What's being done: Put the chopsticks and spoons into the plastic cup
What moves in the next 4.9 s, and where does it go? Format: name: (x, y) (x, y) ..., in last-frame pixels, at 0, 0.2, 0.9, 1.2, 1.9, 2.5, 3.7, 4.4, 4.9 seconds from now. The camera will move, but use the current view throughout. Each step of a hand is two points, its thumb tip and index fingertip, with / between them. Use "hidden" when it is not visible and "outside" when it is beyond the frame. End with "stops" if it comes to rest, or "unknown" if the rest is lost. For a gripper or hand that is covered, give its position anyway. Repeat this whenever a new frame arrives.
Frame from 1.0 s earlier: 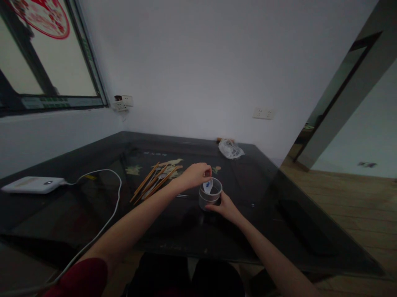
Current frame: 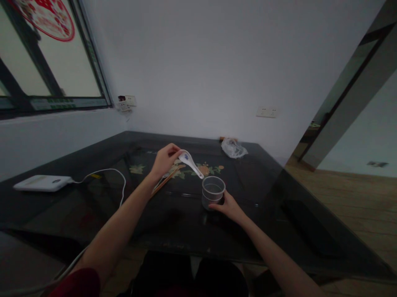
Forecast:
clear plastic cup: (213, 192) (213, 192) (212, 192) (212, 193) (212, 192) (213, 191) (133, 164) (136, 166) (140, 165)
white ceramic soup spoon: (190, 163) (163, 160) (150, 182) (150, 181) (152, 184) (149, 180) stops
left hand: (182, 151)/(180, 153) (159, 152)/(158, 154) (153, 173)/(152, 174) (152, 174)/(151, 172) (163, 165)/(166, 164) (206, 209)/(210, 185) (141, 171)/(128, 163) (143, 174)/(131, 166) (145, 175)/(138, 167)
right hand: (209, 206)/(213, 186) (209, 205)/(213, 187) (209, 205)/(213, 188) (209, 205)/(213, 188) (209, 205)/(213, 188) (210, 202)/(213, 185) (211, 199)/(208, 196) (210, 200)/(208, 199) (210, 200)/(208, 201)

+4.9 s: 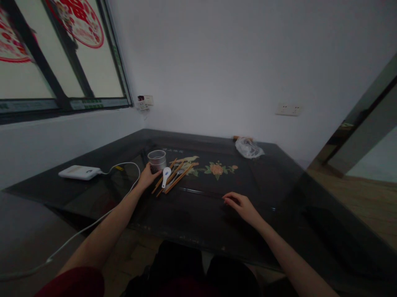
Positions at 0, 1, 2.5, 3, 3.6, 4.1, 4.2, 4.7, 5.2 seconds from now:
left hand: (162, 171)/(155, 163) (161, 160)/(160, 153) (224, 178)/(230, 175) (224, 180)/(230, 179) stops
right hand: (225, 199)/(223, 200) (229, 197)/(227, 198) (222, 180)/(214, 173) (222, 180)/(212, 176) (220, 180)/(212, 176) stops

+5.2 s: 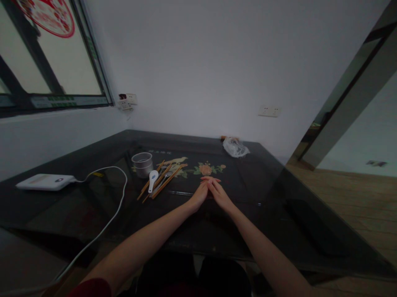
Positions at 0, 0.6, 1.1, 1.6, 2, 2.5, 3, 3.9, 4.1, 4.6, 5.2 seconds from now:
left hand: (212, 179)/(219, 181) (212, 179)/(219, 181) (212, 179)/(219, 182) (212, 179)/(219, 182) (212, 180)/(219, 181) (212, 180)/(219, 182) (212, 180)/(220, 181) (190, 171)/(192, 165) (162, 167)/(163, 165) (154, 175)/(154, 174) (152, 174)/(151, 172)
right hand: (208, 182)/(201, 178) (208, 182)/(201, 178) (208, 182)/(201, 178) (208, 182)/(201, 179) (208, 182)/(201, 179) (208, 182)/(201, 178) (208, 182)/(202, 179) (205, 180)/(203, 173) (197, 183)/(195, 177) (168, 180)/(168, 174) (156, 186)/(159, 177)

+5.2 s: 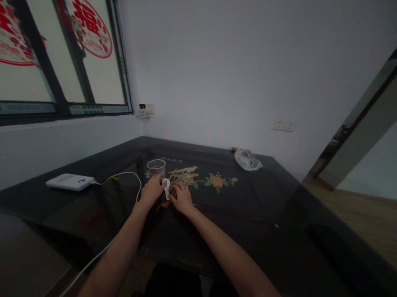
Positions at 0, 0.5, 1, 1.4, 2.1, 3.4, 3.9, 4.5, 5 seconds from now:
white ceramic soup spoon: (166, 187) (166, 186) (166, 186) (167, 187) (188, 191) (245, 206) stops
bunch of wooden chopsticks and metal spoons: (170, 186) (170, 187) (171, 187) (172, 187) (192, 193) (248, 209) stops
pair of wooden chopsticks: (182, 186) (183, 184) (185, 184) (187, 185) (206, 190) (259, 210) stops
left hand: (166, 182)/(164, 180) (165, 188)/(163, 188) (164, 189)/(163, 188) (165, 188)/(165, 188) (186, 193)/(185, 192) (248, 215)/(241, 209) (249, 218)/(242, 211) (249, 219)/(244, 210) (246, 215)/(245, 208)
right hand: (169, 195)/(172, 186) (164, 196)/(167, 187) (162, 199)/(164, 190) (165, 199)/(167, 189) (187, 205)/(187, 193) (249, 220)/(244, 209) (248, 220)/(244, 209) (252, 217)/(247, 208) (256, 211)/(251, 208)

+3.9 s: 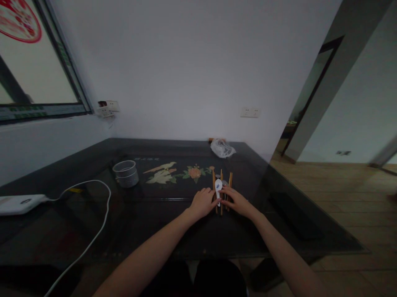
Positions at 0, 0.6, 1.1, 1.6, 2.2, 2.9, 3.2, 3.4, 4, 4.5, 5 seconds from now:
clear plastic cup: (126, 173) (126, 173) (126, 173) (126, 173) (126, 173) (127, 173) (134, 172) (144, 172) (195, 175) stops
left hand: (221, 199)/(216, 195) (221, 200)/(217, 194) (218, 197)/(217, 192) (206, 182)/(211, 180) (106, 168)/(105, 164) (115, 174)/(120, 170) (122, 173)/(128, 170) unknown
right hand: (221, 201)/(218, 192) (224, 198)/(220, 192) (227, 192)/(223, 191) (230, 188)/(227, 188) (189, 177)/(187, 175) (131, 183)/(138, 172) (135, 184)/(141, 171) (145, 184)/(150, 170) (197, 186)/(198, 173) (198, 190)/(199, 174) (198, 191)/(198, 174)

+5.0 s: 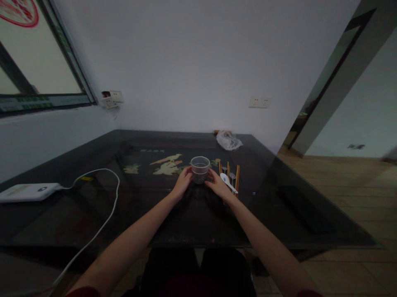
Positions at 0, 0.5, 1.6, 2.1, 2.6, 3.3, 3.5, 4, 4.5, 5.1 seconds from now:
pair of wooden chopsticks: (237, 182) (237, 182) (237, 182) (237, 182) (238, 183) (238, 183) (240, 182) (241, 180) (243, 178) (249, 171)
left hand: (192, 174)/(195, 167) (193, 176)/(194, 168) (200, 180)/(206, 176) (233, 221)/(242, 219) (242, 217)/(247, 211) (242, 217)/(245, 206) (242, 217)/(247, 208) (242, 217)/(247, 208) (242, 218)/(246, 207) (243, 210)/(254, 208)
right hand: (205, 182)/(205, 166) (204, 182)/(206, 166) (232, 159)/(235, 150) (244, 169)/(242, 167) (236, 172)/(241, 174) (235, 174)/(240, 173) (237, 174)/(242, 175) (240, 172)/(242, 175) (240, 170)/(241, 173) (247, 160)/(247, 163)

